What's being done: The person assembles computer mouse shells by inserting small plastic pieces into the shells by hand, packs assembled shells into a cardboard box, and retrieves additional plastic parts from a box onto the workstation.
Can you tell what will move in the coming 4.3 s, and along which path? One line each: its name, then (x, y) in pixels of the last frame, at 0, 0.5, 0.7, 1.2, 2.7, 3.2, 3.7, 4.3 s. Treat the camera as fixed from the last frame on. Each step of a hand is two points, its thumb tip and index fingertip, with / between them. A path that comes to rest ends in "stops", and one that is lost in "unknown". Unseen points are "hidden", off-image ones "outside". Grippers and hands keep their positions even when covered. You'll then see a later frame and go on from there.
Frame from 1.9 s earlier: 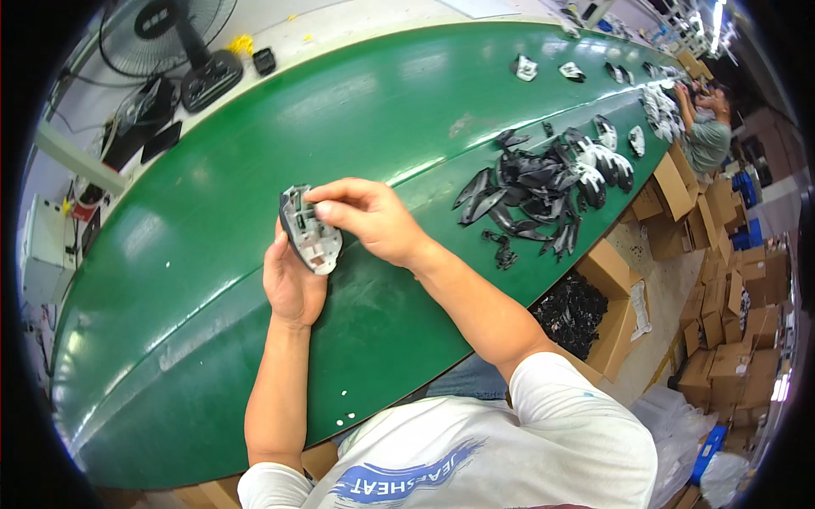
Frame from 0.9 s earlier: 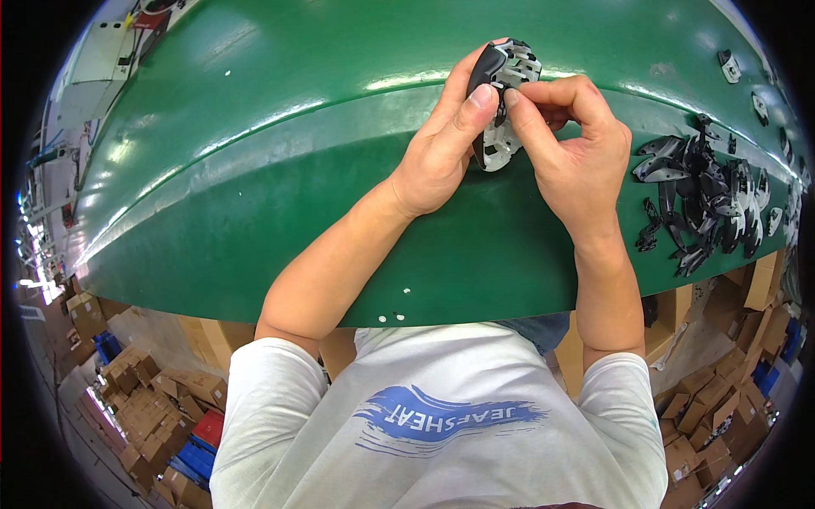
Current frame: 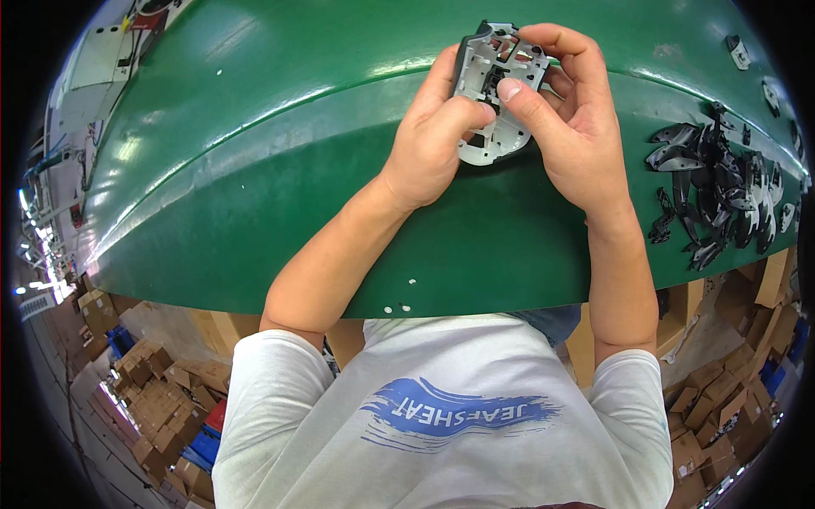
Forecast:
black and white mouse shell: (497, 94) (492, 86) (494, 87) (492, 86) (305, 381) (322, 380) hidden hidden
left hand: (480, 112)/(493, 49) (472, 97)/(466, 48) (476, 99)/(459, 44) (474, 102)/(464, 40) (311, 378)/(297, 385) (282, 385)/(277, 388) (203, 204)/(182, 190) unknown
right hand: (513, 82)/(521, 41) (502, 108)/(493, 43) (505, 99)/(513, 16) (503, 98)/(497, 14) (682, 160)/(691, 142) (696, 153)/(696, 129) (493, 104)/(492, 67) (487, 132)/(483, 110)

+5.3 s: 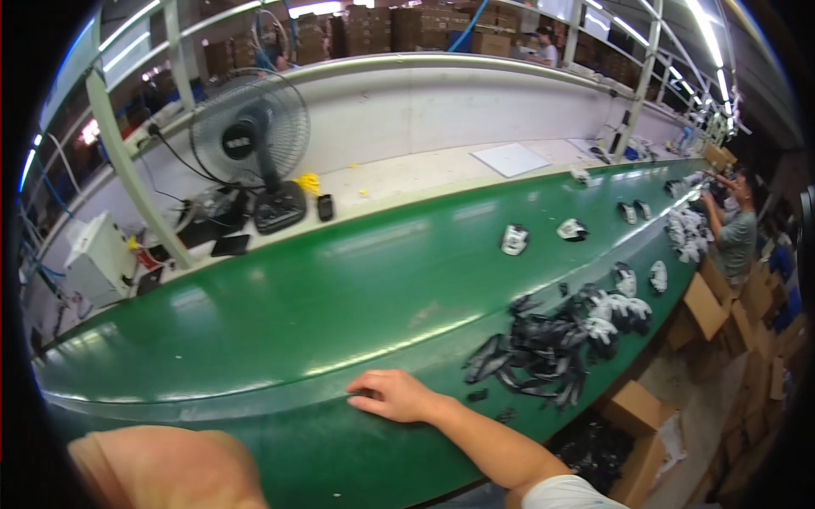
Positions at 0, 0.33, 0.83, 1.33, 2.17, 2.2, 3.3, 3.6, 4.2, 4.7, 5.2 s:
black and white mouse shell: (514, 239) (514, 239) (514, 239) (514, 239) (514, 239) (514, 239) (510, 238) (492, 236) (284, 309) (302, 345) (322, 355)
small black plastic insert: (365, 393) (372, 393) (338, 346) (345, 346) (340, 337) (339, 337) hidden hidden (319, 348) (344, 352) (342, 350)
right hand: (352, 400)/(350, 388) (353, 396)/(352, 385) (338, 332)/(332, 331) (347, 338)/(334, 326) (349, 337)/(337, 325) (347, 338)/(336, 325) (312, 369)/(312, 363) (309, 372)/(305, 365) (328, 353)/(324, 344) (352, 348)/(351, 340) (349, 353)/(348, 343)

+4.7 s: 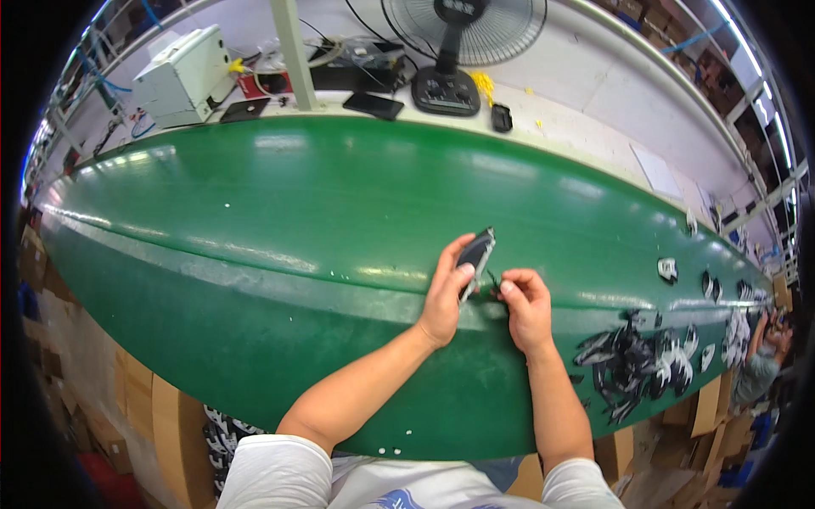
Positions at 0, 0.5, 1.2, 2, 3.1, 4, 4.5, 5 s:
black and white mouse shell: (475, 262) (496, 284) (499, 294) (499, 294) (496, 290) stops
small black plastic insert: (493, 282) (502, 283) (501, 298) (498, 293) (499, 287) (499, 291) (495, 284) (494, 286)
left hand: (465, 267)/(470, 238) (474, 278)/(500, 249) (487, 273)/(512, 267) (495, 310)/(505, 269) (493, 300)/(497, 266) (499, 305)/(503, 263) (491, 295)/(489, 260) (489, 304)/(491, 259)
right hand: (504, 283)/(505, 273) (507, 289)/(513, 279) (518, 310)/(514, 301) (511, 298)/(513, 289) (510, 294)/(513, 283) (515, 290)/(518, 284) (508, 292)/(512, 282) (506, 293)/(510, 277)

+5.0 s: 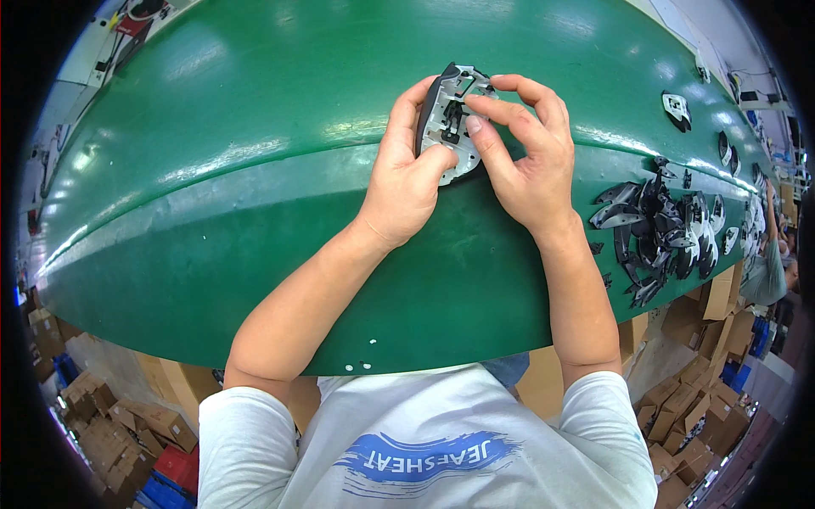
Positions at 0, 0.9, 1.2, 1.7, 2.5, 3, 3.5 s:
black and white mouse shell: (455, 123) (458, 129) (462, 125) (457, 118) (160, 375) (275, 432) (277, 425)
small black plastic insert: (452, 120) (457, 122) (459, 124) (452, 112) (151, 390) hidden hidden
left hand: (448, 148)/(441, 80) (443, 143)/(446, 89) (441, 141)/(435, 100) (442, 128)/(433, 88) (146, 410)/(148, 374) (281, 425)/(282, 435) (303, 427)/(298, 442)
right hand: (475, 128)/(475, 103) (471, 145)/(485, 69) (470, 143)/(485, 69) (469, 136)/(476, 60) (423, 197)/(395, 151) (431, 178)/(408, 142) (443, 183)/(419, 151)

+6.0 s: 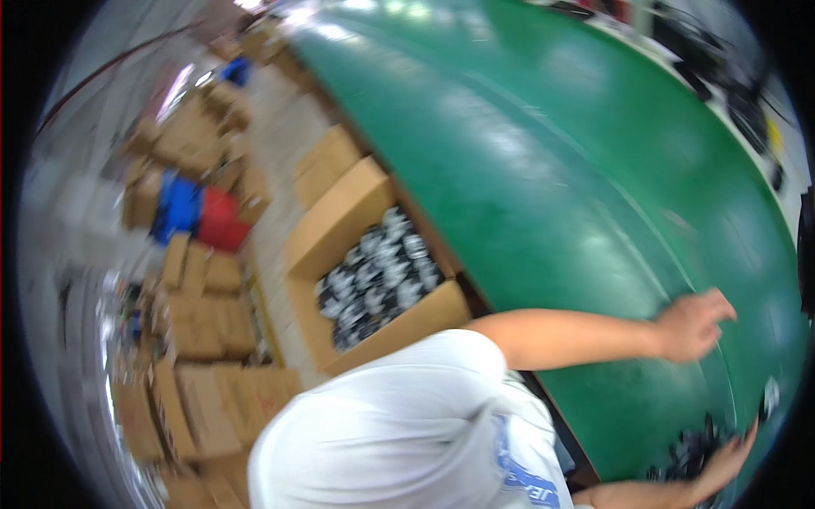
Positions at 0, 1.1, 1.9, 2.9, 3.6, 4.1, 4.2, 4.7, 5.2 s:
black and white mouse shell: (769, 400) (769, 400) (769, 400) (764, 350) (726, 325) (723, 331) (723, 331) (724, 314) (725, 293)
small black plastic insert: hidden (668, 449) (668, 449) (668, 449) (668, 449) (658, 443) (658, 439) (708, 369) (676, 364)
left hand: (710, 333)/(725, 317) (697, 321)/(703, 315) (718, 315)/(720, 311) (764, 327)/(763, 309) (723, 292)/(733, 306) (724, 309)/(733, 316) (725, 307)/(733, 314) (717, 277)/(729, 299) (707, 264)/(721, 268)
right hand: (741, 437)/(757, 418) (722, 408)/(725, 405) (728, 411)/(736, 416) (709, 402)/(720, 382) (726, 421)/(739, 413) (652, 445)/(669, 443) (653, 440)/(666, 438) (701, 365)/(711, 361) (752, 355)/(757, 345)

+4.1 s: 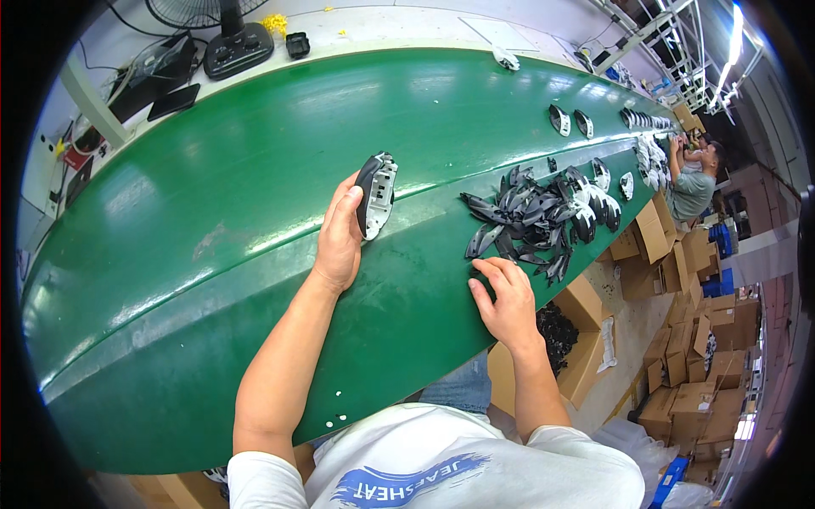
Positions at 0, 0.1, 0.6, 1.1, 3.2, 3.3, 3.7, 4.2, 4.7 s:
black and white mouse shell: (374, 196) (374, 196) (355, 193) (332, 190) (285, 198) (277, 201) (284, 201) (323, 197) (322, 184)
black and white mouse shell: (506, 59) (506, 59) (506, 59) (506, 59) (626, 208) (637, 187) hidden hidden hidden
small black plastic insert: (478, 274) (472, 275) (406, 226) (389, 260) stops
left hand: (353, 187)/(372, 169) (352, 186)/(370, 168) (319, 187)/(349, 174) (298, 199)/(317, 172) (237, 212)/(258, 179) (270, 216)/(248, 195) (247, 214)/(260, 186) (281, 207)/(302, 179) (290, 186)/(316, 169)
right hand: (477, 281)/(482, 263) (471, 282)/(473, 267) (398, 237)/(400, 219) (426, 149)/(421, 136) (619, 208)/(631, 207) (630, 199)/(638, 194) (626, 196)/(625, 193) (624, 206)/(622, 202) (643, 213)/(645, 209)

